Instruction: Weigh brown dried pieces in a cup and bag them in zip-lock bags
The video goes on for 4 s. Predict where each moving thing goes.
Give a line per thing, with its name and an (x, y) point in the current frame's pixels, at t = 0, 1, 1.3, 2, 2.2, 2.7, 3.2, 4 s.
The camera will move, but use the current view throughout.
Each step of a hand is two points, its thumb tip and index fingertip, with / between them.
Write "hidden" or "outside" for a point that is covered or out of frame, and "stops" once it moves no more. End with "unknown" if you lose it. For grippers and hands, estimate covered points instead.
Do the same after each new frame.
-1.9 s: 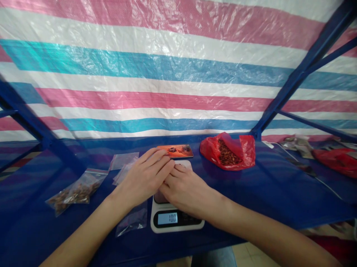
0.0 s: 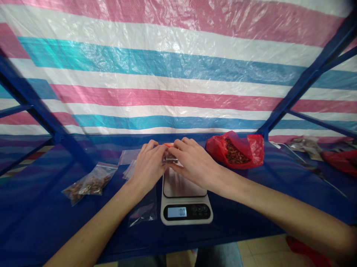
small clear plastic cup: (172, 157) (207, 145) (210, 166) hidden hidden hidden hidden hidden
small clear zip-lock bag: (166, 161) (160, 159) (164, 156) (186, 161) (185, 164) (181, 163) (186, 166) (184, 163)
left hand: (163, 158)/(167, 154) (171, 148)/(167, 146) (168, 146)/(163, 141) (192, 150)/(182, 148) (188, 149)/(186, 156) (178, 145)/(179, 156) (185, 148)/(184, 156) (180, 145)/(181, 155)
right hand: (171, 163)/(170, 155) (206, 145)/(207, 148) (210, 169)/(213, 170) (189, 144)/(190, 151) (190, 146)/(192, 152) (188, 149)/(193, 161) (185, 151)/(183, 157) (189, 147)/(195, 159)

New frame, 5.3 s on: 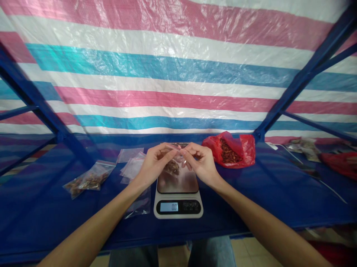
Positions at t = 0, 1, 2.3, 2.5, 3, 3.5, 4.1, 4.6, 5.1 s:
small clear zip-lock bag: (174, 163) (112, 172) stops
left hand: (178, 148)/(180, 154) (118, 138)/(119, 134) (123, 144)/(126, 142) (123, 144)/(126, 141) (123, 144)/(126, 141) (122, 143)/(125, 140) (122, 145)/(126, 144) (120, 149)/(125, 154) (121, 149)/(125, 154)
right hand: (181, 150)/(183, 159) (204, 146)/(196, 147) (200, 148)/(194, 147) (197, 151)/(190, 152) (194, 151)/(189, 153) (192, 150)/(183, 150) (206, 144)/(197, 138) (206, 142)/(200, 140) (193, 144)/(194, 147)

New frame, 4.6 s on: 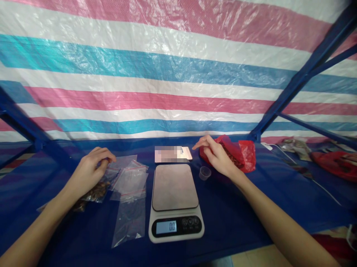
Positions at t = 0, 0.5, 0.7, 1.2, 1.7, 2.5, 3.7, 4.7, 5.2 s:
right hand: (204, 149)/(198, 146) (191, 150)/(191, 153) (191, 148)/(192, 151) (177, 148)/(173, 152) (173, 145)/(170, 148) (172, 147)/(172, 151) (176, 146)/(175, 149) (179, 143)/(179, 146) (191, 132)/(189, 135)

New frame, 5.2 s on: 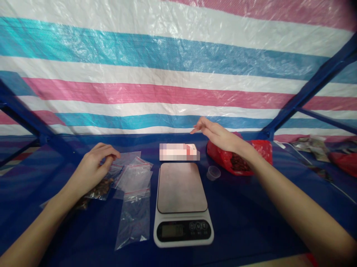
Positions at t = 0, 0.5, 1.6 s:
left hand: (114, 155)/(119, 160) (115, 156)/(121, 161) (128, 160)/(131, 167)
right hand: (200, 128)/(197, 131) (226, 137)/(223, 140) (229, 147)/(219, 141)

